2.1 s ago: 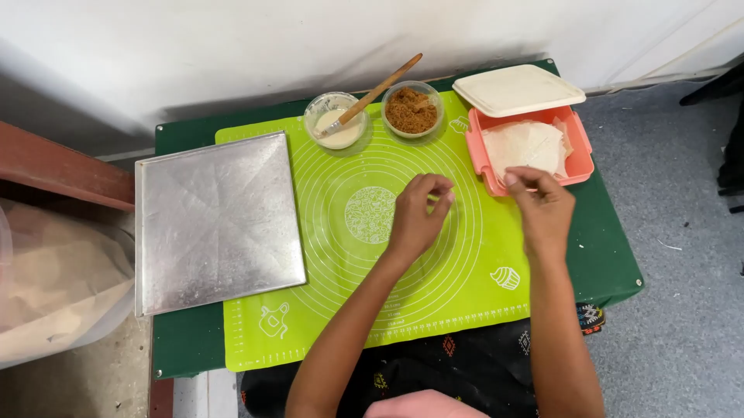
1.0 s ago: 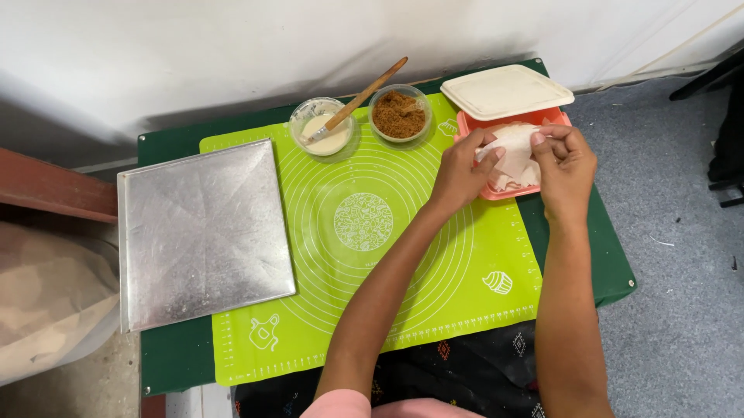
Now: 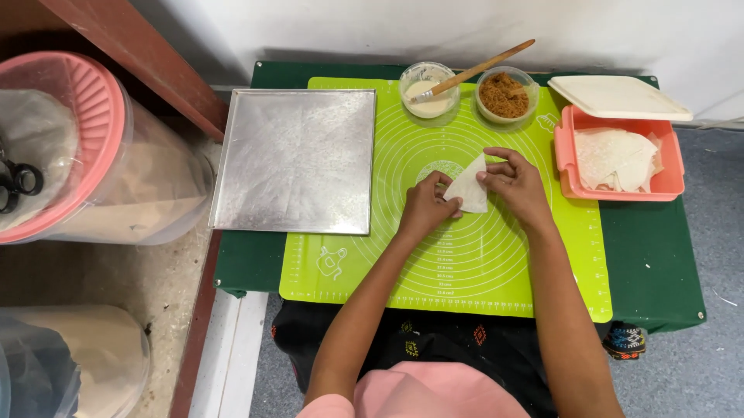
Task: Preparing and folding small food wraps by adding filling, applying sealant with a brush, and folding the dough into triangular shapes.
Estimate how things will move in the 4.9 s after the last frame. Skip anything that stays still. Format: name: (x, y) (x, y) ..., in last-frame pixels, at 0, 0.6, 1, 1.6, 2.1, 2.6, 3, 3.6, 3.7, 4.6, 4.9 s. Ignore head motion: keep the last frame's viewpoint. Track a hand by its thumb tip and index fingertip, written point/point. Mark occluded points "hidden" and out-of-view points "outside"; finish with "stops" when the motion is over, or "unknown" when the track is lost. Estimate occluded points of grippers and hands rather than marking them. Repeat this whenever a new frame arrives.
small clear plastic spoon: (518, 92) (518, 92) (518, 92) (518, 92) (518, 92) (518, 95) (523, 100) (508, 103) (511, 104) (523, 106) (512, 111)
left hand: (459, 204)/(455, 190) (447, 194)/(446, 193) (446, 194)/(447, 189) (445, 195)/(449, 192) (491, 118)/(490, 119) stops
right hand: (479, 177)/(487, 150) (477, 181)/(486, 154) (473, 194)/(476, 183) (485, 198)/(483, 183) (536, 102)/(543, 96) (529, 89)/(534, 88) (543, 94)/(539, 98) (519, 113)/(520, 103) (521, 113)/(522, 100) (543, 104)/(536, 110) (521, 113)/(521, 113)

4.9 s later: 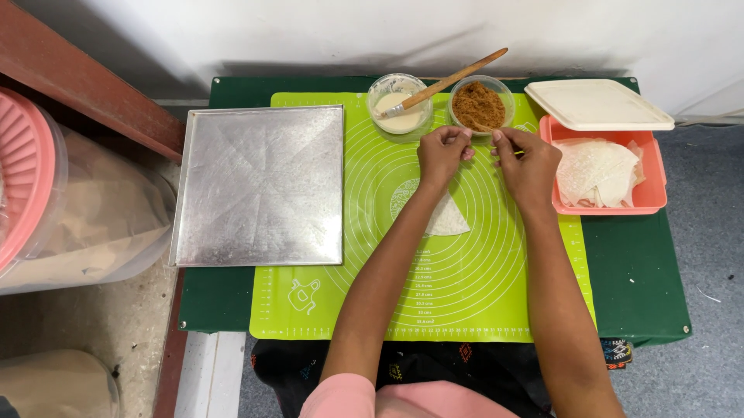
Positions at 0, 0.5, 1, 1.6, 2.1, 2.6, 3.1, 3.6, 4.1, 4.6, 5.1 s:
small clear plastic spoon: (488, 127) (497, 125) (498, 128) (492, 130) (497, 129) (497, 132) (497, 129) (496, 128) (491, 132) (496, 126) (479, 200)
left hand: (467, 133)/(468, 135) (467, 135)/(470, 135) (466, 133)/(468, 135) (473, 125)/(465, 135) (465, 127)/(468, 131) (465, 129)/(468, 132) (462, 131)/(466, 134) (460, 131)/(462, 134) (454, 141)/(456, 131) (456, 145)/(459, 131) (427, 213)/(431, 200)
right hand: (497, 133)/(497, 133) (511, 132)/(509, 135) (513, 132)/(506, 140) (507, 135)/(500, 140) (510, 134)/(503, 141) (512, 134)/(504, 142) (515, 133)/(508, 139) (516, 135)/(509, 139) (506, 138)/(500, 143) (517, 134)/(510, 138) (507, 206)/(503, 210)

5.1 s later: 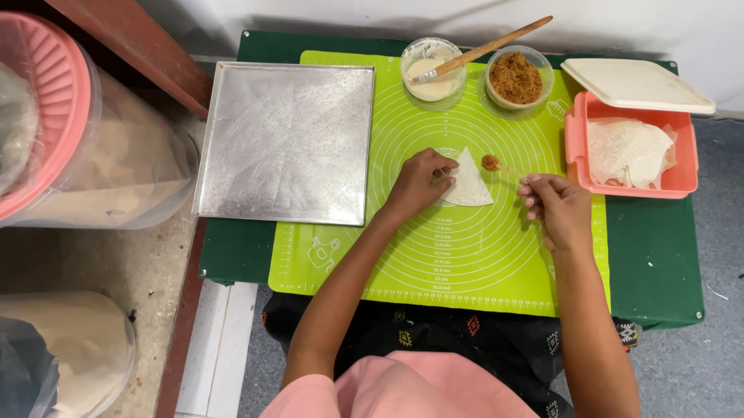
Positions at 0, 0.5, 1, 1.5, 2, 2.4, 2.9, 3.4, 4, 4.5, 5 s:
small clear plastic spoon: (505, 170) (482, 189) (485, 188) (485, 188) (486, 185) (487, 187) (494, 185) (492, 186) (520, 156) (541, 92) (527, 88)
left hand: (450, 180)/(455, 167) (463, 196)/(462, 173) (465, 192)/(462, 179) (457, 189)/(460, 185) (457, 188)/(460, 183) (458, 189)/(462, 186) (450, 186)/(457, 174) (450, 186)/(462, 176) (450, 184)/(459, 174) (441, 172)/(450, 163) (439, 174)/(439, 160)
right hand: (534, 176)/(529, 180) (507, 195)/(502, 196) (510, 195)/(506, 191) (509, 197)/(506, 193) (511, 197)/(510, 193) (512, 198)/(508, 194) (518, 197)/(514, 195) (516, 196)/(512, 194) (548, 177)/(536, 175) (560, 99)/(549, 104) (543, 91)/(536, 108)

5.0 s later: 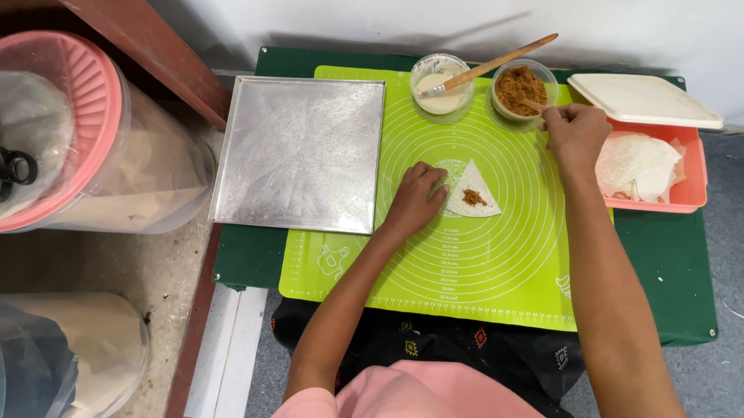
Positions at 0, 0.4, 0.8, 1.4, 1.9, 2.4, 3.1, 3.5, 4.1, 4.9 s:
wooden-handled pastry brush: (487, 66) (487, 66) (485, 69) (532, 91) (556, 101) (561, 130) (547, 189) (549, 192) (559, 191) (553, 190)
left hand: (446, 187)/(446, 173) (436, 139)/(433, 141) (425, 107)/(426, 118) (428, 109)/(429, 115) (430, 107)/(430, 113) (434, 124)/(435, 133) (453, 191)/(453, 185) stops
right hand: (548, 107)/(541, 124) (530, 80)/(537, 74) (506, 57)/(514, 64) (555, 74)/(549, 91) (585, 85)/(570, 95) (599, 124)/(586, 128) (579, 182)/(571, 180) (580, 185)/(567, 190) (593, 187)/(582, 198) (587, 185)/(577, 189)

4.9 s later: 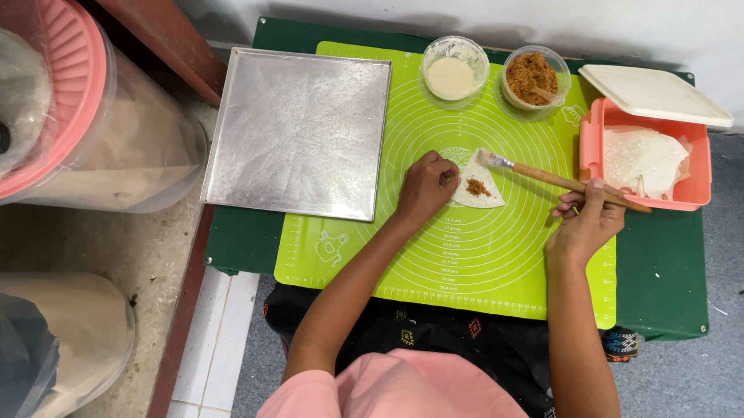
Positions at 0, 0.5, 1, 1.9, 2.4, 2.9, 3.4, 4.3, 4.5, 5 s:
wooden-handled pastry brush: (563, 182) (577, 175) (532, 95) (482, 67) stops
left hand: (457, 179)/(457, 174) (451, 178)/(455, 176) (452, 120)/(455, 125) (439, 98)/(440, 101) (446, 118)/(447, 114) (441, 182)/(462, 185) (450, 184)/(468, 179) (453, 219)/(479, 204) stops
right hand: (598, 179)/(587, 182) (617, 178)/(602, 182) (578, 106)/(559, 114) (513, 67)/(506, 75) (535, 96)/(538, 99) (445, 204)/(465, 199) (482, 197)/(485, 198) (494, 207)/(515, 207) (494, 205)/(506, 205) (482, 206)/(480, 199)

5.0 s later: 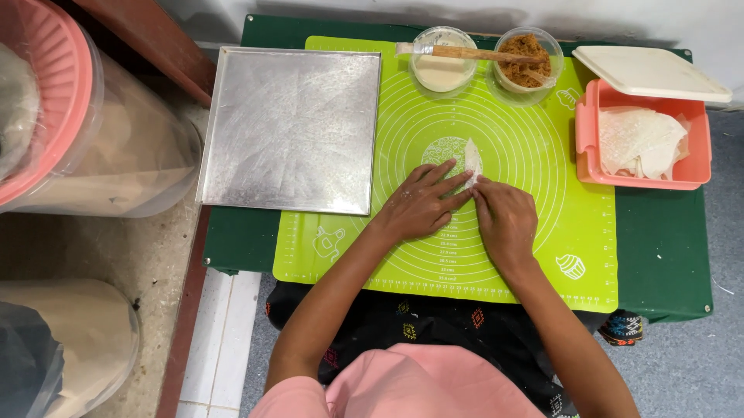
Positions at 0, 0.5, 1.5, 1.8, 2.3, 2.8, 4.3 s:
left hand: (450, 209)/(476, 193) (449, 212)/(474, 197) (474, 194)/(480, 191) (466, 187)/(465, 191) (467, 184)/(461, 193) (467, 193)/(468, 192) (465, 179)/(461, 182)

